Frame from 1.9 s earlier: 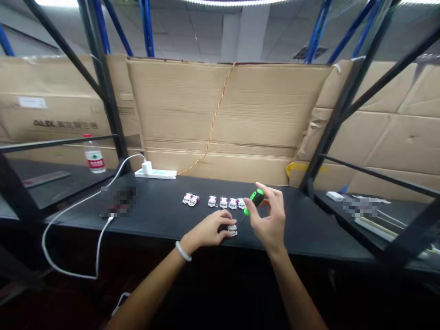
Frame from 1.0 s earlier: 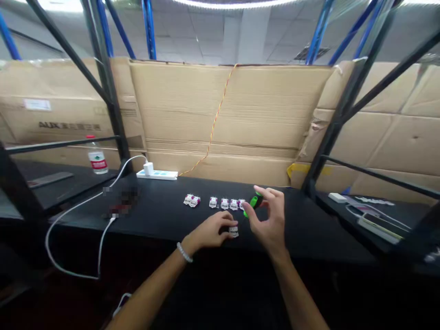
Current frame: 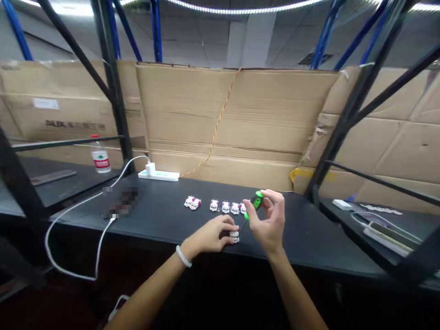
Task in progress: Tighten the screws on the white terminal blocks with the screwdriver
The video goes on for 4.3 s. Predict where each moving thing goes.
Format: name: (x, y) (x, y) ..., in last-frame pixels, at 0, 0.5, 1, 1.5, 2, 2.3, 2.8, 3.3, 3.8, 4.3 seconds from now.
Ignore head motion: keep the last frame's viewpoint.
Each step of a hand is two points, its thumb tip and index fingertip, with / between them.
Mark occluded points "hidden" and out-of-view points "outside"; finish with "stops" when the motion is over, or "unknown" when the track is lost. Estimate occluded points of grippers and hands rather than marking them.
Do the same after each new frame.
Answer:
right hand: (247, 203)/(258, 194) (247, 202)/(255, 191) (250, 201)/(254, 188) (251, 202)/(255, 189) (248, 201)/(250, 188) (252, 202)/(251, 187) (251, 199)/(250, 185) (252, 201)/(248, 184) stops

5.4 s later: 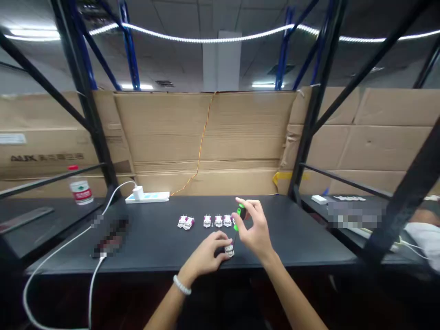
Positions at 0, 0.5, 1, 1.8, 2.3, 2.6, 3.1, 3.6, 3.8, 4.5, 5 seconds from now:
green and black screwdriver: (239, 218) (241, 217) (242, 219) (261, 222) (269, 220) (274, 220) (266, 221) (247, 227) (246, 226) (227, 228) (230, 223)
left hand: (229, 255)/(235, 244) (229, 255)/(236, 237) (231, 257)/(237, 244) (231, 252)/(233, 254) (226, 245)/(228, 250) (232, 244)/(234, 248) (227, 254)/(236, 243) (228, 264)/(231, 248) (227, 265)/(231, 248) (227, 262)/(228, 259) (228, 263)/(229, 258)
right hand: (237, 214)/(236, 199) (244, 215)/(241, 198) (244, 216)/(243, 196) (264, 220)/(265, 203) (273, 219)/(275, 200) (277, 218)/(277, 200) (268, 218)/(270, 202) (246, 226)/(251, 210) (245, 226)/(250, 211) (231, 226)/(224, 209) (234, 220)/(227, 206)

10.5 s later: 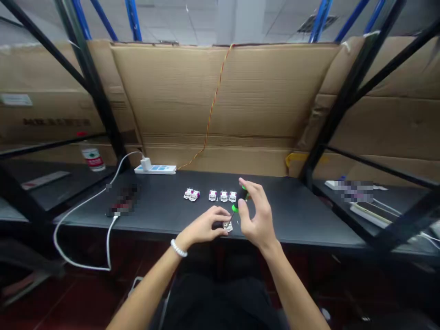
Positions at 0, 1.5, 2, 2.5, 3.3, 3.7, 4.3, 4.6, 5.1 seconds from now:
green and black screwdriver: (239, 200) (245, 203) (244, 202) (244, 199) (243, 197) (257, 198) (281, 198) stops
left hand: (229, 235)/(234, 224) (230, 253)/(229, 246) unknown
right hand: (240, 200)/(238, 180) (242, 195)/(240, 180) (241, 196)/(239, 182) (237, 195)/(245, 182) (242, 196)/(245, 178) (258, 198)/(262, 181) (282, 195)/(290, 179) stops

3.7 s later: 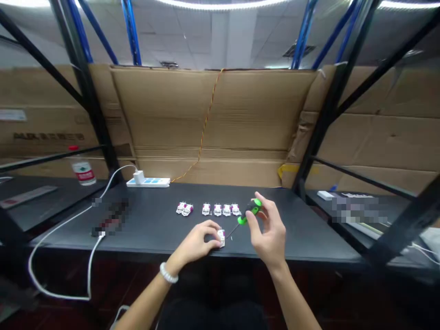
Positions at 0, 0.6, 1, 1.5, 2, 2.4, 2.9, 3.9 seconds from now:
green and black screwdriver: (248, 214) (272, 212) (272, 211) (273, 211) (272, 211) (272, 211) (278, 209) (270, 218)
white and purple terminal block: (221, 237) (226, 238) (226, 238) (225, 242) (230, 232) (233, 225) (234, 221) (234, 221)
white and purple terminal block: (187, 210) (187, 210) (187, 210) (187, 210) (187, 210) (187, 210) (200, 221) (226, 244)
left hand: (222, 244)/(220, 246) (229, 238)/(231, 244) (226, 234)/(231, 235) (221, 246)/(235, 241) (225, 242)/(237, 246) (233, 229)/(240, 232) (202, 208)/(207, 194) (230, 259)/(226, 241)
right hand: (249, 213)/(253, 195) (273, 210)/(280, 193) (271, 210)/(278, 194) (272, 210)/(279, 195) (271, 210)/(277, 196) (271, 210)/(277, 196) (278, 209)/(287, 195) (273, 213)/(279, 199)

